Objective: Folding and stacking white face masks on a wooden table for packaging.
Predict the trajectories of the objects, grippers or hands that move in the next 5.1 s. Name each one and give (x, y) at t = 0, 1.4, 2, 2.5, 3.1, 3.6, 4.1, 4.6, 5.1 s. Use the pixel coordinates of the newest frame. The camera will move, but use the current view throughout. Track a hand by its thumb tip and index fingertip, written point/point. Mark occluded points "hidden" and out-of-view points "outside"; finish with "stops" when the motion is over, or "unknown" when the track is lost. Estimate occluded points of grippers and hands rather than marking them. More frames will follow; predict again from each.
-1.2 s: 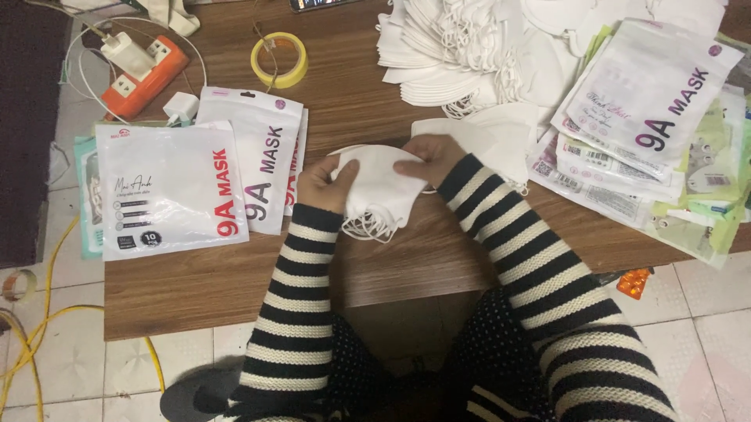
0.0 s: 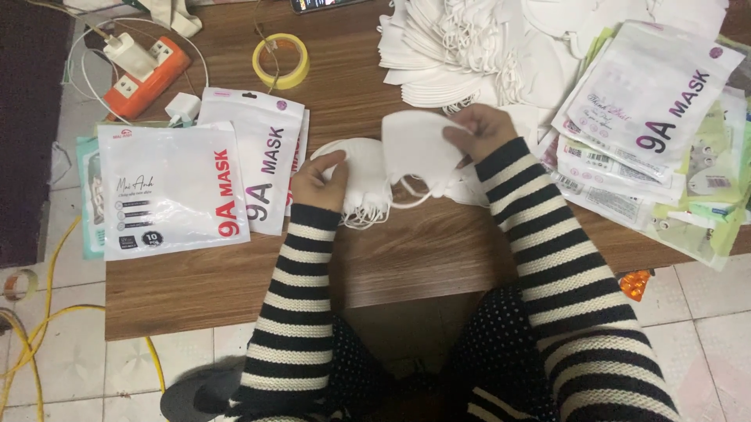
white folded face mask: (422, 145) (381, 180) (368, 178) hidden hidden hidden hidden hidden hidden
white folded face mask: hidden (439, 146) (429, 141) (386, 176) (382, 180) (395, 188) (377, 171) hidden hidden
white folded face mask: hidden hidden hidden hidden (427, 145) (439, 148) (446, 123) (418, 149) (392, 166)
stack of white face masks: (361, 179) (372, 190) (360, 187) (373, 193) (372, 191) (385, 197) (367, 183) (353, 182) (360, 199)
left hand: (344, 167)/(345, 156) (349, 165)/(350, 164) (342, 162)/(344, 161) (350, 158)/(350, 158) (348, 164)/(349, 161) (362, 170)/(366, 167) (335, 158)/(337, 155) (347, 153)/(353, 146) (356, 158)/(359, 151)
right hand: (443, 132)/(449, 123) (460, 145)/(464, 132) (447, 125)/(449, 119) (408, 157)/(412, 153) (432, 139)/(430, 131) (460, 144)/(465, 126) (468, 106)/(477, 98) (434, 135)/(437, 122) (415, 146)/(420, 140)

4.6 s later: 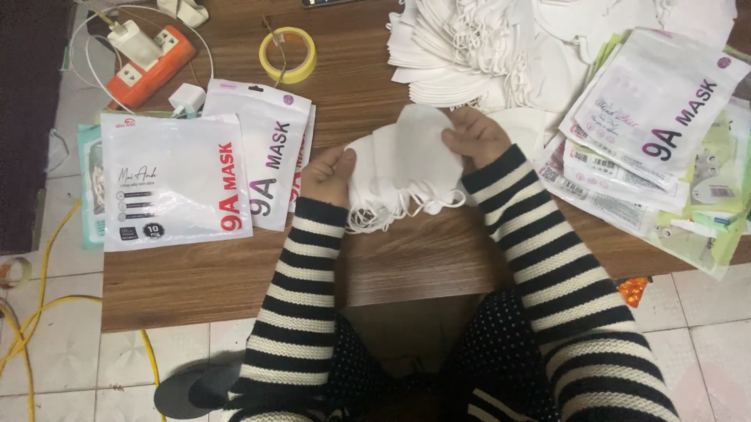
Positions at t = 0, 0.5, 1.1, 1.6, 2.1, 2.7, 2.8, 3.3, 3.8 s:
white folded face mask: (426, 148) (399, 164) (397, 169) (389, 173) (351, 153) (364, 157) (368, 159) (357, 162) hidden
white folded face mask: (519, 132) (519, 132) (519, 132) (519, 132) (494, 146) (486, 149) (486, 148) (420, 148) (383, 171)
stack of white face masks: (373, 178) (378, 196) stops
left hand: (355, 150)/(362, 143) (364, 155)/(367, 148) (350, 151)/(352, 142) (348, 144)/(343, 123) (319, 158)/(333, 141) (328, 156)/(339, 138) (331, 158)/(343, 141) (347, 145)/(348, 143) (349, 152)/(353, 150)
right hand: (443, 134)/(447, 122) (423, 145)/(428, 139) (418, 151)/(421, 138) (409, 153)/(414, 148) (519, 113)/(522, 103) (511, 143)/(511, 134) (512, 136)/(513, 133) (448, 135)/(451, 123) (434, 142)/(435, 133)

